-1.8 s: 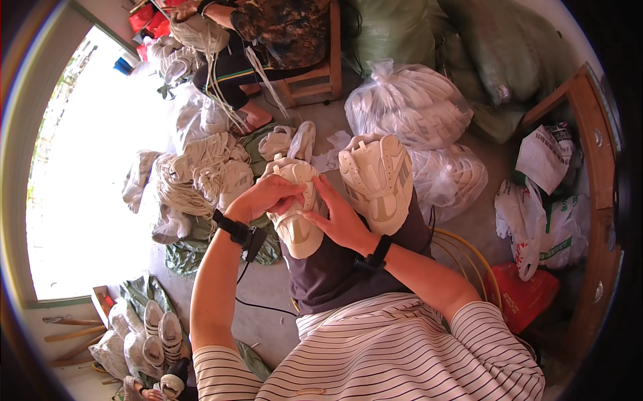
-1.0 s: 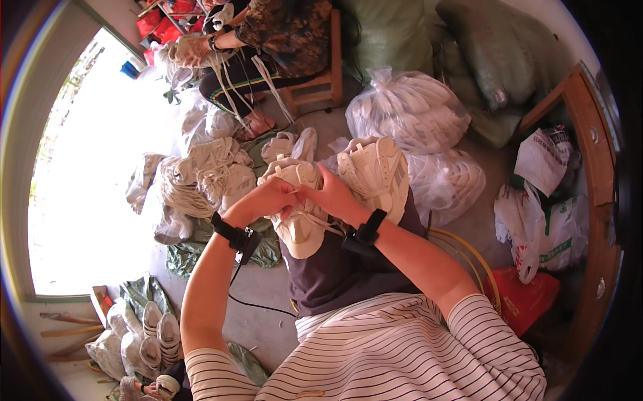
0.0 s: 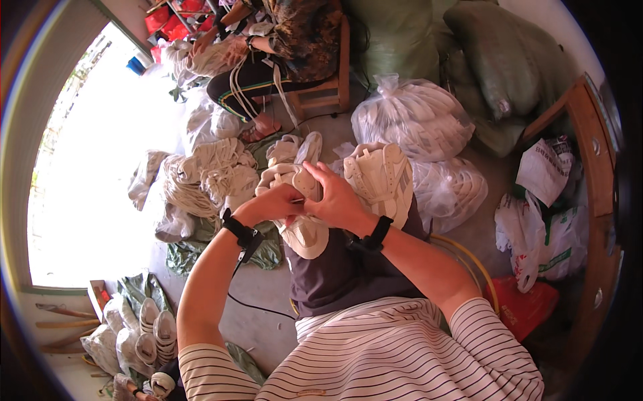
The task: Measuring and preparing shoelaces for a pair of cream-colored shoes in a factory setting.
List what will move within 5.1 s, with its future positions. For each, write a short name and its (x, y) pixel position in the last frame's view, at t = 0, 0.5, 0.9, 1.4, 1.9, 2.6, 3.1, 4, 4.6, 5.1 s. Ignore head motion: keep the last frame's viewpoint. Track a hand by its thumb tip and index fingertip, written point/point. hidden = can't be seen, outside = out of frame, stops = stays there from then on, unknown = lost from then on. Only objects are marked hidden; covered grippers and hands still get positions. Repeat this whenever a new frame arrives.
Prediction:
cream sneaker: (297, 210) (297, 206) (297, 203) (305, 191) (301, 186) stops
cream shoelace: (297, 204) (299, 201) (298, 197) (307, 194) (301, 193) (284, 183) (303, 192) (264, 174) (309, 191) (293, 192)
left hand: (309, 208)/(302, 217) (307, 203)/(307, 204) (305, 191)/(305, 191) (303, 180)/(298, 180) (299, 183)/(297, 181) (217, 162)/(221, 162) (301, 194)/(299, 180) (172, 154)/(173, 153) (305, 190)/(302, 183) (265, 170)/(264, 166)
right hand: (309, 201)/(312, 159) (310, 201)/(312, 159) (312, 198)/(315, 156) (323, 190)/(332, 166) (316, 196)/(324, 195) (319, 194)/(321, 193) (321, 194)/(324, 193) (327, 190)/(330, 191) stops

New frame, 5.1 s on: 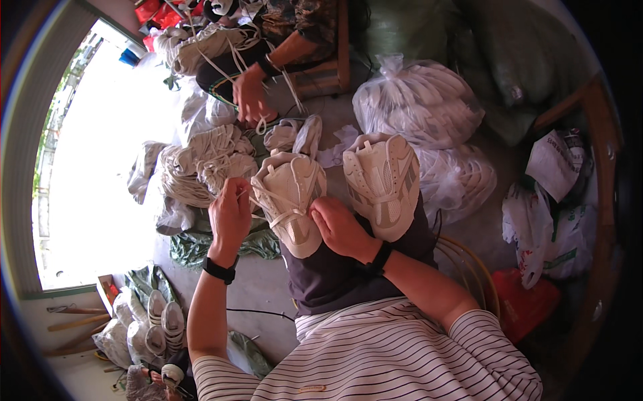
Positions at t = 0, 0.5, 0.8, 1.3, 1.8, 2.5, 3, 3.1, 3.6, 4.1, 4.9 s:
cream shoelace: (281, 213) (299, 213) (299, 212) (300, 215) (298, 218) (301, 218) (303, 216) (304, 216) (304, 214) stops
left hand: (249, 189)/(247, 184) (302, 219)/(300, 201) (302, 220)/(291, 201) (302, 225)/(294, 201) (301, 227)/(291, 202) (304, 227)/(295, 201) (306, 225)/(298, 199) (306, 224)/(298, 198) (305, 222)/(297, 199) (295, 216)/(296, 201) (297, 208)/(299, 202)
right hand: (317, 211)/(318, 211) (319, 211)/(320, 212) (316, 208)/(321, 209) (310, 216)/(316, 218) (314, 218)/(314, 226) (321, 216)/(320, 221) (318, 220)/(316, 227) (319, 219)/(317, 225) (321, 226)/(326, 203) (304, 223)/(324, 179) (302, 222)/(327, 178)

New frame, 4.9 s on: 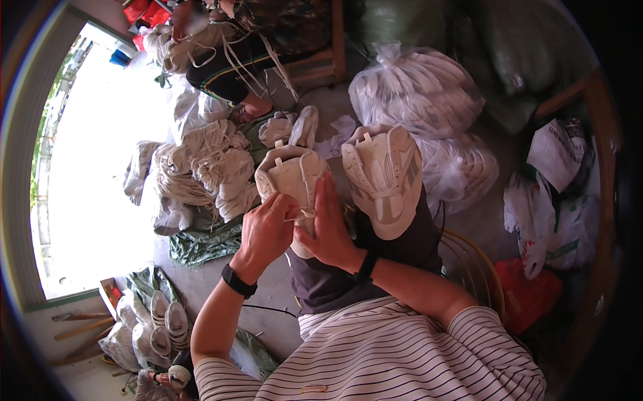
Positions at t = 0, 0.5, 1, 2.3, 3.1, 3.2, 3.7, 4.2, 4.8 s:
cream sneaker: (297, 198) (300, 196) (301, 196) (306, 196) (315, 200) (316, 200) (320, 197) stops
cream shoelace: (299, 215) (297, 213) (302, 212) (300, 212) (321, 222) (322, 222) (322, 215) (327, 214) (319, 210)
left hand: (294, 213)/(296, 207) (278, 210)/(281, 201) (302, 210)/(302, 199) (295, 207)/(300, 179) (321, 225)/(328, 212) (320, 225)/(328, 212) (323, 211)/(320, 203) (330, 214)/(325, 207) (309, 201)/(307, 197)

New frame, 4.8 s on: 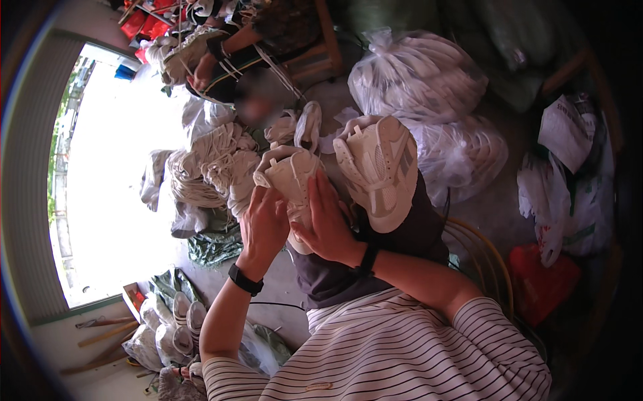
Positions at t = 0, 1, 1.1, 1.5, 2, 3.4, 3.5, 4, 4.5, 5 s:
cream sneaker: (295, 196) (285, 210) (284, 210) (279, 210) (265, 215) (291, 219) (292, 217) (310, 225) (313, 217) (314, 193)
cream sneaker: (380, 171) (380, 171) (380, 171) (380, 171) (380, 171) (379, 177) (380, 177) (384, 177) (387, 178) (394, 188)
cream shoelace: (295, 210) (283, 222) (282, 223) (271, 224) (266, 227) (318, 216) (319, 214) (342, 218) (339, 220) (341, 205)
left hand: (285, 202)/(283, 198) (269, 208)/(266, 208) (271, 212)/(268, 213) (258, 233)/(252, 232) (252, 231)/(249, 225) (286, 239)/(277, 240) (286, 238)/(277, 240) (301, 251)/(295, 254) (303, 240)/(294, 240) (305, 217)/(296, 215)
right hand: (299, 223)/(317, 176) (307, 212)/(309, 181) (306, 214)/(309, 181) (299, 217)/(305, 182) (297, 268)/(301, 260) (357, 173)/(371, 119) (359, 173)/(374, 119) (392, 171)/(413, 115) (380, 175)/(403, 120) (384, 188)/(412, 125)

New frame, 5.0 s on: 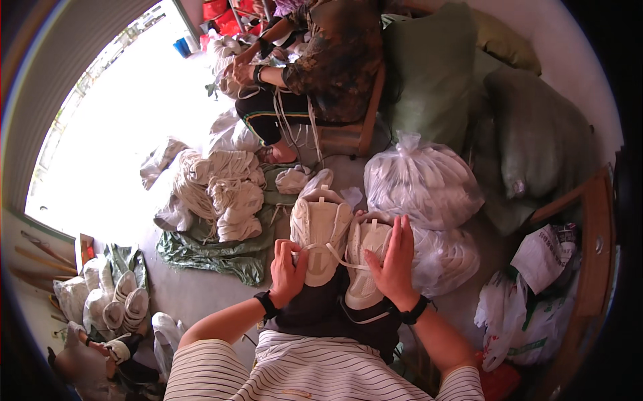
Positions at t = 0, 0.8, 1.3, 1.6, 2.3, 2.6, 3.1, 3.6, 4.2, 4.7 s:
cream sneaker: (320, 238) (292, 293) (292, 283) (290, 247) (271, 227) (275, 227) (281, 228) (282, 234) (277, 241) (270, 248)
cream sneaker: (369, 261) (364, 280) (363, 270) (359, 257) (368, 248) stops
cream shoelace: (335, 253) (314, 296) (315, 288) (311, 261) (275, 242) (266, 243) (265, 245) (244, 245) (210, 251) (195, 262)
left hand: (306, 251)/(300, 247) (287, 296)/(280, 292) (286, 288)/(279, 285) (285, 262)/(280, 258) (268, 244)/(267, 236) (245, 246)/(248, 243) (240, 250)/(239, 250) (182, 238)/(181, 241) (113, 242)/(112, 244) (85, 257)/(83, 256)
right hand: (370, 250)/(403, 216) (359, 285)/(393, 257) (358, 271)/(391, 243) (351, 248)/(382, 218) (293, 233)/(313, 201) unknown

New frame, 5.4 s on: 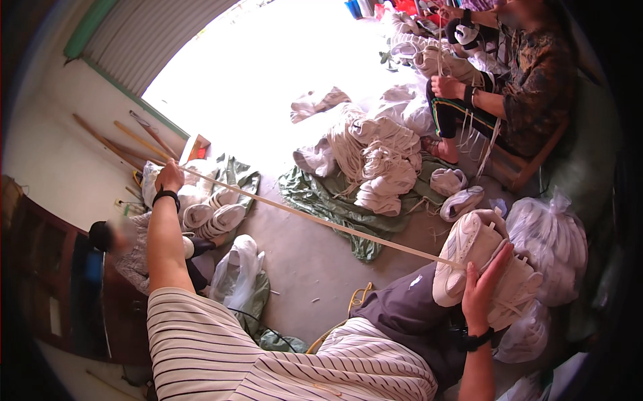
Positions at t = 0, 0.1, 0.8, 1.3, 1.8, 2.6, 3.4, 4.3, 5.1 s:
cream sneaker: (467, 256) (464, 257) (471, 249) (484, 245) (481, 244) (493, 246) (496, 244) (475, 236) (491, 225)
cream shoelace: (316, 220) (316, 222) (349, 227) (407, 272) (450, 291) (472, 294) (468, 286) (465, 259) (477, 252)
left hand: (179, 167)/(175, 163) (177, 168)/(174, 165) (184, 158)/(182, 156) (305, 177)/(309, 177) (454, 255)/(450, 256) (463, 259)/(463, 257) (468, 255)/(461, 253) (458, 250)/(457, 247) (467, 248)/(468, 242)

